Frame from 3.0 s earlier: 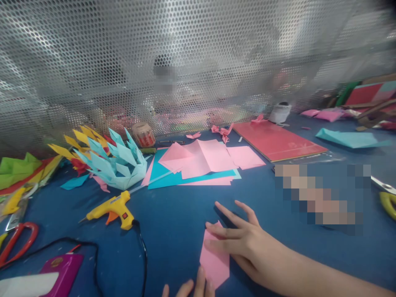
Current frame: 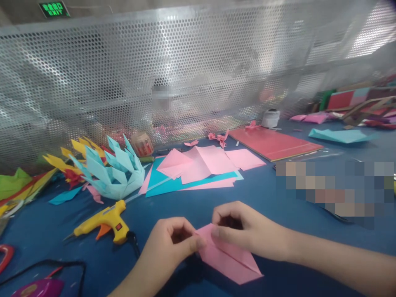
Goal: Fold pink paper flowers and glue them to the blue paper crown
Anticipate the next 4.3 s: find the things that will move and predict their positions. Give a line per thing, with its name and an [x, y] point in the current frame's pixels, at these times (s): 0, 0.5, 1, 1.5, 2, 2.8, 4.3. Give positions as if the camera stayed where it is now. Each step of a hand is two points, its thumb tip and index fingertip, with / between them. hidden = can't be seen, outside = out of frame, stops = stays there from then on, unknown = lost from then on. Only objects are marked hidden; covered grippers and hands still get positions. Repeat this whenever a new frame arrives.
folded pink origami paper: [226, 255] [228, 257] [228, 257] [221, 243] [224, 247] [214, 242] [209, 231]
left hand: [209, 242]/[197, 248] [207, 240]/[205, 245] [206, 235]/[203, 247] [201, 228]/[201, 240] [209, 229]/[207, 243] [201, 221]/[201, 236] [205, 243]/[205, 235]
right hand: [211, 232]/[220, 241] [206, 239]/[210, 245] [207, 238]/[209, 242] [206, 227]/[209, 238] [205, 233]/[214, 246] [205, 232]/[214, 248] [225, 224]/[221, 236]

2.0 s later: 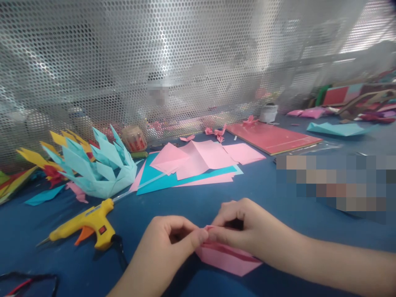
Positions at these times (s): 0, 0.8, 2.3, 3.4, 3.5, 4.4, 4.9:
folded pink origami paper: [226, 252] [213, 247] [206, 231] [207, 230] stops
left hand: [207, 230]/[205, 247] [198, 221]/[197, 239] [202, 246]/[203, 237] unknown
right hand: [202, 235]/[214, 250] [202, 234]/[213, 252] [226, 223]/[222, 237] [234, 239]/[236, 250] [233, 239]/[236, 248] [222, 229]/[231, 235] [224, 227]/[213, 222]

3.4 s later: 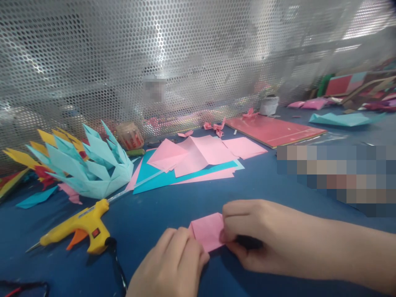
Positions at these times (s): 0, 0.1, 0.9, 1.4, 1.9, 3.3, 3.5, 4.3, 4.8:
right hand: [237, 242]/[241, 254] [237, 241]/[241, 252] [224, 230]/[234, 237] [226, 228]/[213, 223] [224, 232]/[208, 225] [229, 233]/[214, 233] [222, 233]/[216, 238] [227, 231]/[233, 241] [231, 235]/[230, 244]

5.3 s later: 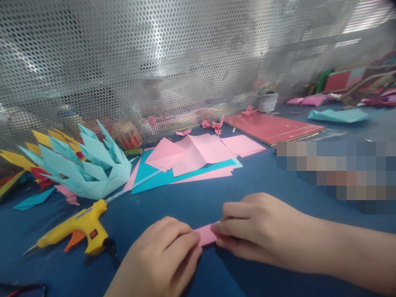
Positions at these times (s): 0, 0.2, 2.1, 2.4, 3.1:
folded pink origami paper: [207, 234] [208, 232] [212, 244] [214, 246] [222, 269]
right hand: [221, 235]/[217, 237] [222, 232]/[225, 239] [213, 253]/[214, 241] [211, 249]/[217, 245] [220, 275]/[223, 234]

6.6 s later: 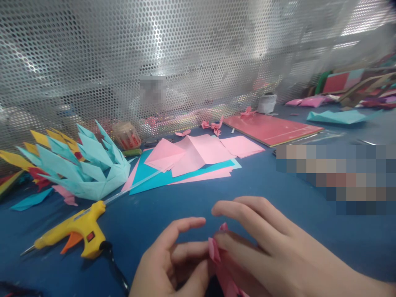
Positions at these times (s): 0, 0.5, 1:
folded pink origami paper: [223, 268] [222, 262] [213, 250]
right hand: [219, 255]/[227, 256] [225, 247]/[230, 262] [232, 257]/[219, 256]

